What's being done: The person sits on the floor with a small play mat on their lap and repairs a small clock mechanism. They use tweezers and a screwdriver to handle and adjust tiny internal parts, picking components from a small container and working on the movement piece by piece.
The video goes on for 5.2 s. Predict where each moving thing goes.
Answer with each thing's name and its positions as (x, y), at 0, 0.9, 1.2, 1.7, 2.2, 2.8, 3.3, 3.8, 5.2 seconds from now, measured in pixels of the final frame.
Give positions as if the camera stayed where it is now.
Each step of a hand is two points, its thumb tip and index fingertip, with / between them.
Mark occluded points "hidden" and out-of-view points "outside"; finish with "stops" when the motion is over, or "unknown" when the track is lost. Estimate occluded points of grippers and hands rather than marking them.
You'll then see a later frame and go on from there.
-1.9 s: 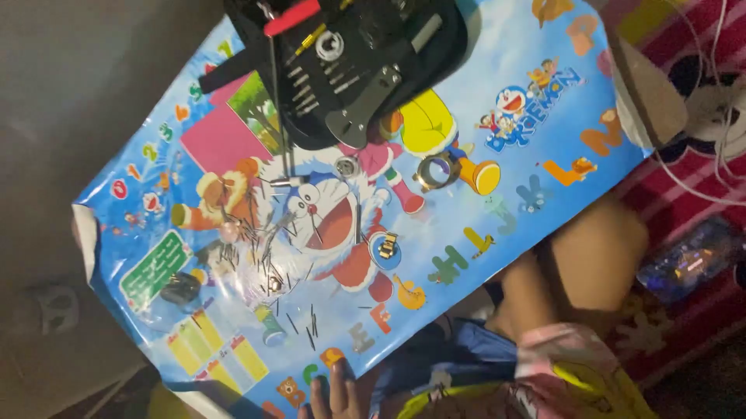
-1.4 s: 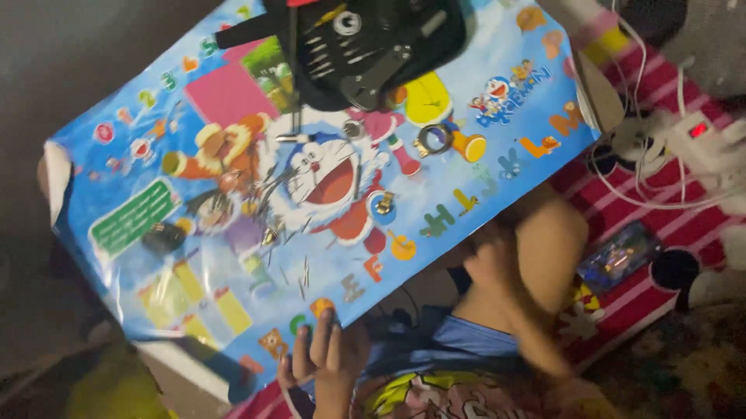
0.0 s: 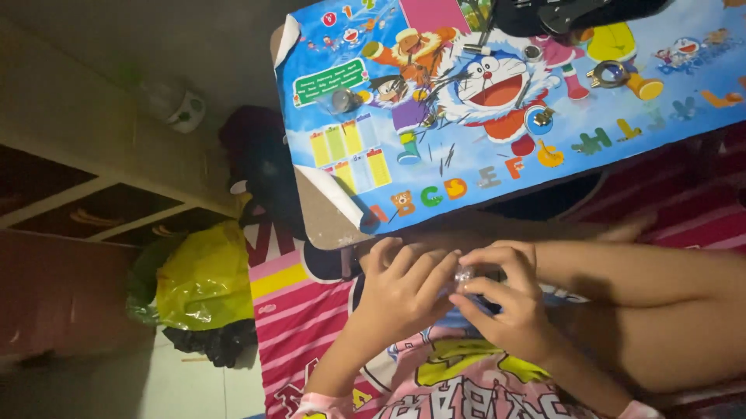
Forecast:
small clear round plastic container: (463, 278) (448, 206) (433, 173) (397, 172) (393, 161) (393, 91) (395, 87) (360, 135) (390, 117)
left hand: (452, 284)/(455, 249) (447, 218)/(442, 171) (436, 183)/(433, 141) (412, 191)/(399, 156) (403, 183)/(383, 131) (394, 114)/(389, 72) (404, 111)/(387, 66) (370, 157)/(348, 116) (397, 139)/(382, 102)
right hand: (456, 299)/(460, 291) (444, 222)/(446, 213) (463, 181)/(442, 173) (420, 164)/(411, 161) (410, 161)/(407, 160) unknown

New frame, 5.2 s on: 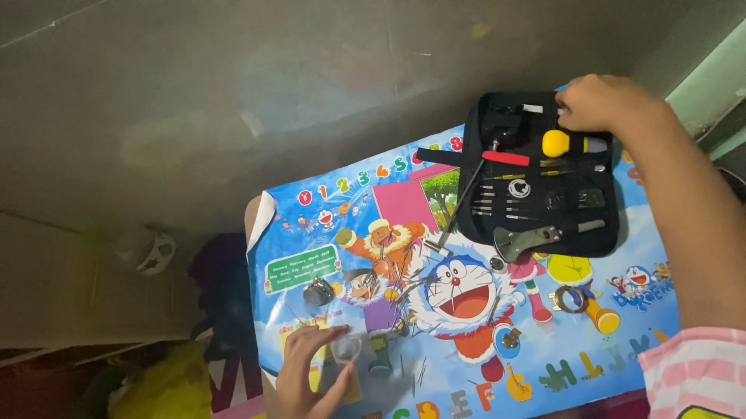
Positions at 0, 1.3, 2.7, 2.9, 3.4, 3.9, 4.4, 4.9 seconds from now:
small clear round plastic container: (345, 348) (348, 342) (371, 362) (371, 361) (370, 362) (372, 356) (376, 361) (376, 355)
metal tweezers: hidden (442, 268) (447, 343) (430, 352) (422, 366) (455, 301) (463, 288) (464, 277)
left hand: (351, 372)/(337, 335) (354, 359)/(341, 331) (378, 373)/(371, 339) (379, 374)/(371, 340) (380, 373)/(372, 341) (381, 370)/(364, 334) (382, 374)/(369, 338) (382, 368)/(365, 335)
right hand: (569, 118)/(570, 108) (422, 278)/(417, 264) (413, 352)/(415, 356) (399, 358)/(401, 367) (382, 358)/(387, 370) (440, 304)/(432, 298) (452, 295)/(444, 287) (451, 284)/(446, 281)

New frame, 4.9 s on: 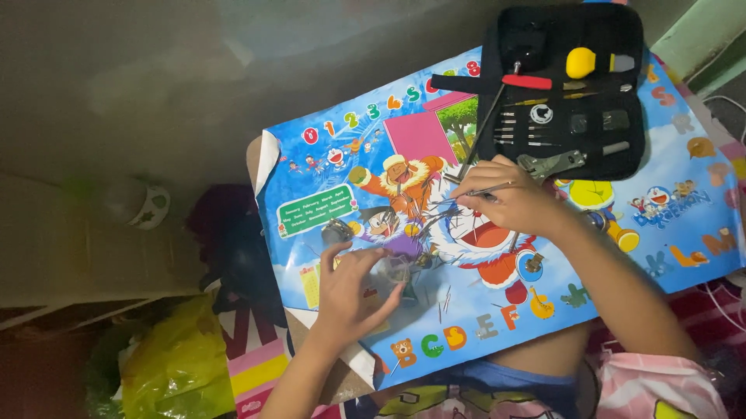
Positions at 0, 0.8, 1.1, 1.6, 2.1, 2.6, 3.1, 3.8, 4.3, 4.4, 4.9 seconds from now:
small clear round plastic container: (395, 270) (392, 264) (388, 266) (384, 272) (359, 255) (356, 252) (367, 263) (367, 268) (363, 265) stops
metal tweezers: (476, 194) (481, 204) (460, 230) (438, 248) (441, 213) (443, 207) (461, 202) (432, 239) (457, 196) (455, 200) (447, 200)
left hand: (401, 283)/(384, 251) (399, 277)/(385, 244) (399, 276)/(385, 243) (398, 273)/(385, 245) (369, 259)/(333, 231) (364, 258)/(330, 232) (381, 268)/(357, 236) (383, 268)/(365, 244) (375, 263)/(356, 241) (375, 262)/(355, 241) (371, 262)/(349, 238)
right hand: (463, 203)/(457, 201) (461, 207)/(450, 221) (437, 236)/(427, 251) (414, 254)/(410, 263) (422, 211)/(420, 209) (421, 207)/(427, 214) (436, 205)/(435, 220) (408, 247)/(403, 252) (438, 198)/(440, 202) (429, 204)/(432, 207) (429, 203)/(428, 207)

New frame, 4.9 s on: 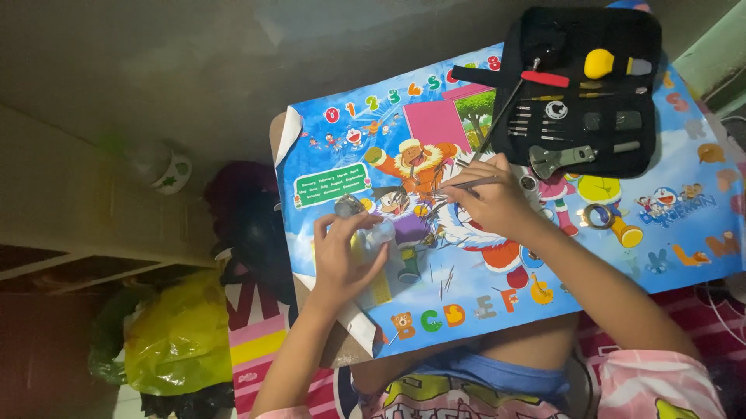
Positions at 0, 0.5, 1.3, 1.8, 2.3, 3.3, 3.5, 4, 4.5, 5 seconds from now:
small clear round plastic container: (378, 234) (379, 235) (394, 243) (399, 243) (392, 240) (384, 241) (384, 239) (388, 239) (394, 240) (397, 241)
metal tweezers: (464, 185) (480, 178) (446, 227) (439, 233) (483, 198) (467, 201) (463, 199) (468, 195) (478, 200) (484, 194)
left hand: (386, 237)/(368, 209) (388, 240)/(375, 210) (407, 250)/(396, 221) (414, 247)/(408, 223) (404, 243)/(393, 218) (399, 242)/(383, 215) (400, 242)/(382, 215) (403, 243)/(388, 217) (407, 244)/(397, 218) (408, 243)/(389, 221)
right hand: (446, 186)/(445, 192) (455, 180)/(448, 187) (419, 233)/(413, 237) (409, 240)/(421, 250) (457, 197)/(460, 212) (445, 204)/(455, 208) (444, 203)/(453, 206) (450, 197)/(454, 206) (458, 208)/(448, 222) (460, 204)/(450, 217)

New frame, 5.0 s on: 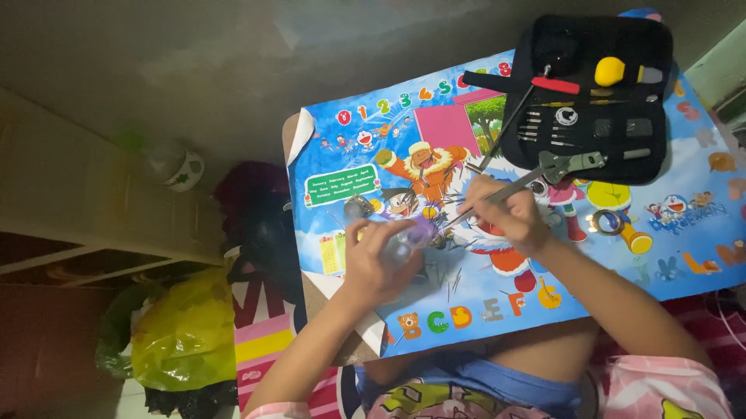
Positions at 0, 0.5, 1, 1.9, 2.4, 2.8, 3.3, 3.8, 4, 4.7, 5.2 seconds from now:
small clear round plastic container: (408, 241) (411, 235) (418, 238) (413, 237) (415, 236) (418, 234) (422, 243) (422, 246) (415, 246) (398, 227) (405, 230)
metal tweezers: (495, 197) (487, 254) (473, 256) (466, 265) (469, 252) (502, 218) (493, 214) (469, 223) (472, 223) (471, 227) (463, 259)
left hand: (418, 244)/(400, 221) (422, 239)/(409, 215) (425, 239)/(411, 215) (417, 240)/(393, 209) (414, 236)/(397, 208) (416, 235)/(404, 208) (427, 246)/(422, 223) (432, 250)/(426, 228) (425, 248)/(420, 223) (411, 239)/(376, 198) (417, 242)/(383, 202)
right hand: (472, 206)/(461, 219) (456, 255)/(463, 259) (447, 263)/(452, 267) (447, 274)/(428, 258) (448, 260)/(434, 250) (471, 228)/(463, 218) (468, 224)/(461, 208) (444, 236)/(436, 221) (453, 231)/(444, 214) (454, 243)/(437, 226) (443, 261)/(430, 252)

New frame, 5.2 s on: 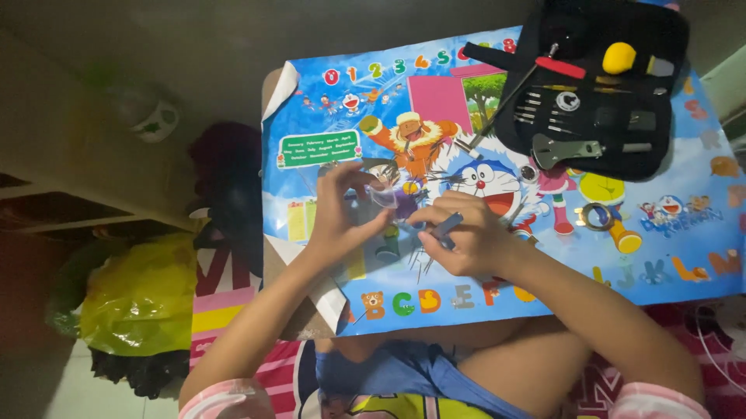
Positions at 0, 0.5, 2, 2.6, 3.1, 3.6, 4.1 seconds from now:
small clear round plastic container: (384, 196) (380, 196) (382, 207) (394, 215) (388, 210) stops
metal tweezers: (442, 229) (423, 232) (464, 189) (451, 214) (444, 272) (393, 299) (466, 238)
left hand: (395, 211)/(363, 162) (396, 210)/(366, 164) (393, 218)/(381, 182) (407, 231)/(397, 198) (400, 227)/(393, 192) (398, 220)/(386, 189) (399, 219)/(389, 190)
right hand: (420, 230)/(407, 219) (405, 237)/(398, 218) (436, 196)/(438, 173) (418, 213)/(417, 185) (412, 284)/(402, 262) (370, 315)/(370, 310) (420, 247)/(423, 251)

